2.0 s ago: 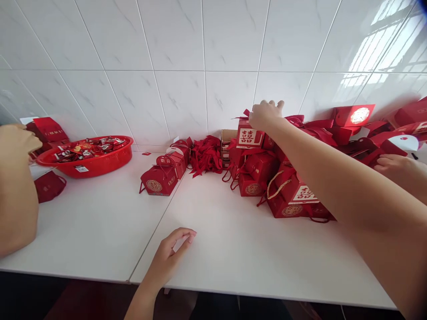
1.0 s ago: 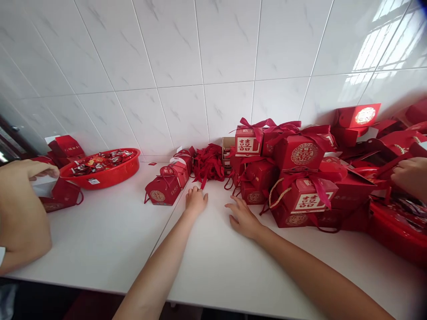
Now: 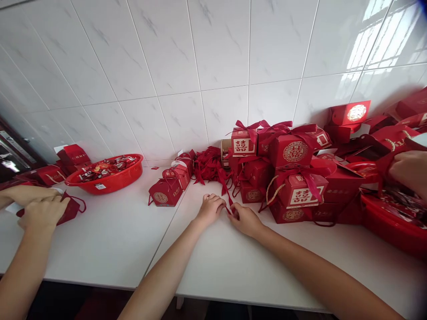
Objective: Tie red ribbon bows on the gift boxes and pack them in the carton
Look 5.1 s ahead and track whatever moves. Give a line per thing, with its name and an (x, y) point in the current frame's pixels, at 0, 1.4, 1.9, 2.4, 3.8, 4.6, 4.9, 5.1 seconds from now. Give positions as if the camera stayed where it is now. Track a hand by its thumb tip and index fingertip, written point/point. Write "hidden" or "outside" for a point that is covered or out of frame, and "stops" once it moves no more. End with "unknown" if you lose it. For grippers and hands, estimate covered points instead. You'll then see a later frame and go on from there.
red satin ribbon: (228, 202) (240, 191) (246, 195) (256, 202) (257, 210) (241, 202) (240, 190) (239, 182)
red hexagonal gift box with cord handles: (165, 191) (215, 195) (218, 196) (222, 203) (227, 208) stops
left hand: (226, 206)/(225, 202) (209, 201)/(216, 188) (213, 193)/(211, 182) (215, 200)/(218, 189) (225, 201)/(228, 202) (219, 197)/(220, 194) (220, 204)/(223, 199) (213, 192)/(214, 191)
right hand: (230, 216)/(230, 214) (245, 191)/(245, 203) unknown

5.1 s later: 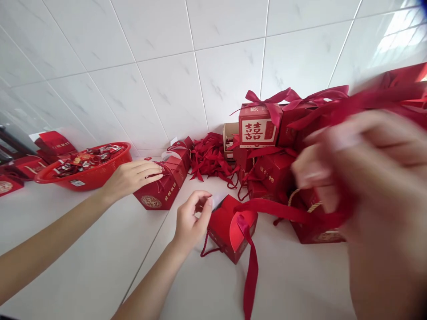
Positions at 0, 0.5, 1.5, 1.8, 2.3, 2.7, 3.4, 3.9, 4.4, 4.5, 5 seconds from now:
red satin ribbon: (260, 208) (249, 241) (266, 248) (265, 248) (265, 250) (252, 226) (243, 217) (228, 214) (246, 215) (246, 212) (243, 210)
red hexagonal gift box with cord handles: (232, 228) (230, 235) (242, 251) (242, 251) (243, 254) (245, 246) (247, 230) (247, 233) (248, 236) stops
left hand: (211, 201)/(213, 199) (207, 198)/(205, 195) (215, 212)/(215, 205) (217, 214)/(212, 227) (216, 217)/(214, 227) (196, 208)/(189, 208) (229, 215)/(211, 227) (207, 205)/(190, 216) (214, 216)/(199, 229) (210, 208)/(194, 221) (201, 146)/(216, 161)
right hand: (271, 152)/(261, 169) (233, 204)/(235, 209) (228, 211)/(232, 218) (227, 216)/(233, 223) (225, 220)/(233, 228) (252, 196)/(245, 205) (258, 211)/(251, 195) (249, 201)/(254, 198) (275, 217)/(284, 221) (282, 217)/(287, 220) (299, 174)/(277, 169)

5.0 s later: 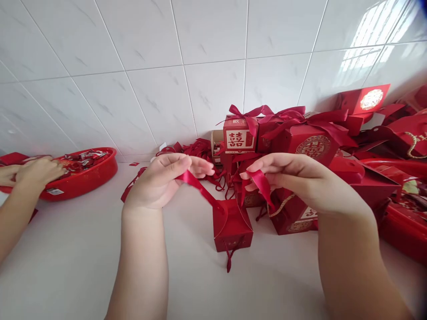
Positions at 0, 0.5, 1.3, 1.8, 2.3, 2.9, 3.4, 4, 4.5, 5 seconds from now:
red satin ribbon: (223, 204) (227, 200) (228, 205) (224, 209) (236, 176) (229, 187) (239, 182) (232, 216) (229, 221) (232, 235)
red hexagonal gift box with cord handles: (232, 226) (232, 226) (232, 226) (232, 226) (232, 226) (232, 226) (232, 226) (231, 231) (231, 235) (233, 245)
left hand: (190, 156)/(203, 168) (183, 140)/(197, 144) (196, 145)/(200, 144) (192, 150)/(197, 150) (234, 175)/(222, 155) (224, 168)/(220, 155) (218, 180)/(225, 178) (175, 209)/(179, 211) (218, 218)/(211, 213) (225, 230)/(219, 235)
right hand: (263, 176)/(250, 173) (265, 154)/(265, 164) (270, 147)/(270, 155) (267, 147)/(266, 156) (238, 172)/(233, 176) (245, 176)/(226, 180) (270, 185)/(255, 171) (313, 248)/(307, 246) (253, 228)/(244, 224) (246, 238)/(261, 246)

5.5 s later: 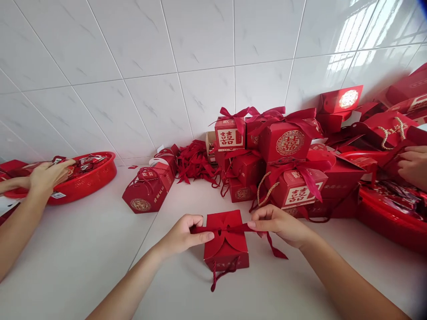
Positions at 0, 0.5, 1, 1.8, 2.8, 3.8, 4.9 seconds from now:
red satin ribbon: (225, 229) (238, 224) (228, 221) (218, 222) (223, 219) (220, 225) (224, 252)
red hexagonal gift box with cord handles: (225, 241) (229, 246) (226, 244) (223, 244) (224, 242) (223, 245) (226, 260)
left hand: (215, 234)/(195, 234) (236, 231)/(226, 203) (220, 217)/(219, 200) (211, 226)/(194, 242) (219, 223)/(214, 227) (219, 221)/(219, 223) (218, 241)/(227, 240)
right hand: (247, 224)/(259, 234) (248, 212)/(247, 229) (229, 222)/(226, 228) (225, 224)/(223, 228) (225, 221)/(227, 232) (223, 227)/(223, 238) (232, 239)/(224, 219)

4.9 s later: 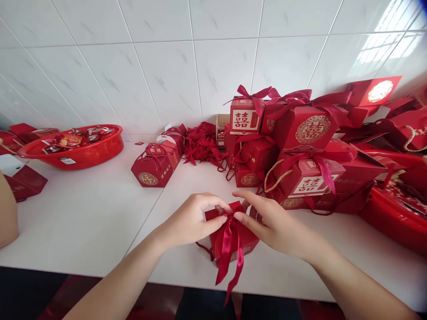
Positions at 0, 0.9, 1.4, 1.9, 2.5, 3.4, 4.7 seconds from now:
left hand: (225, 217)/(233, 217) (216, 211)/(221, 214) (223, 219)/(220, 230) (225, 226)/(227, 228) (215, 226)/(219, 228) (232, 220)/(215, 220) (233, 224)/(213, 227)
right hand: (239, 216)/(232, 198) (244, 234)/(220, 235) (249, 233)/(220, 238) (245, 236)/(221, 240) (232, 236)/(228, 224) (240, 239)/(222, 242) (251, 218)/(248, 214)

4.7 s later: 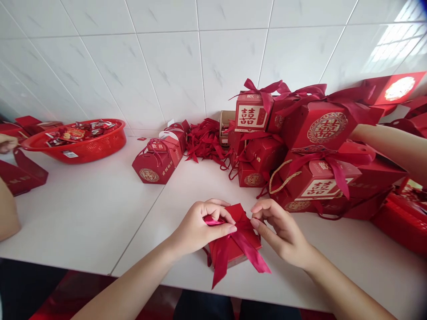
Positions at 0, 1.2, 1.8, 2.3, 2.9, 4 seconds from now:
left hand: (236, 227)/(215, 229) (209, 250)/(190, 272) (215, 260)/(195, 277) (202, 229)/(198, 232) (235, 224)/(231, 216) (198, 265)/(200, 259)
right hand: (255, 221)/(252, 217) (233, 232)/(230, 231) (234, 228)/(232, 236) (249, 236)/(243, 207) (246, 221)/(246, 226) (297, 318)/(285, 288)

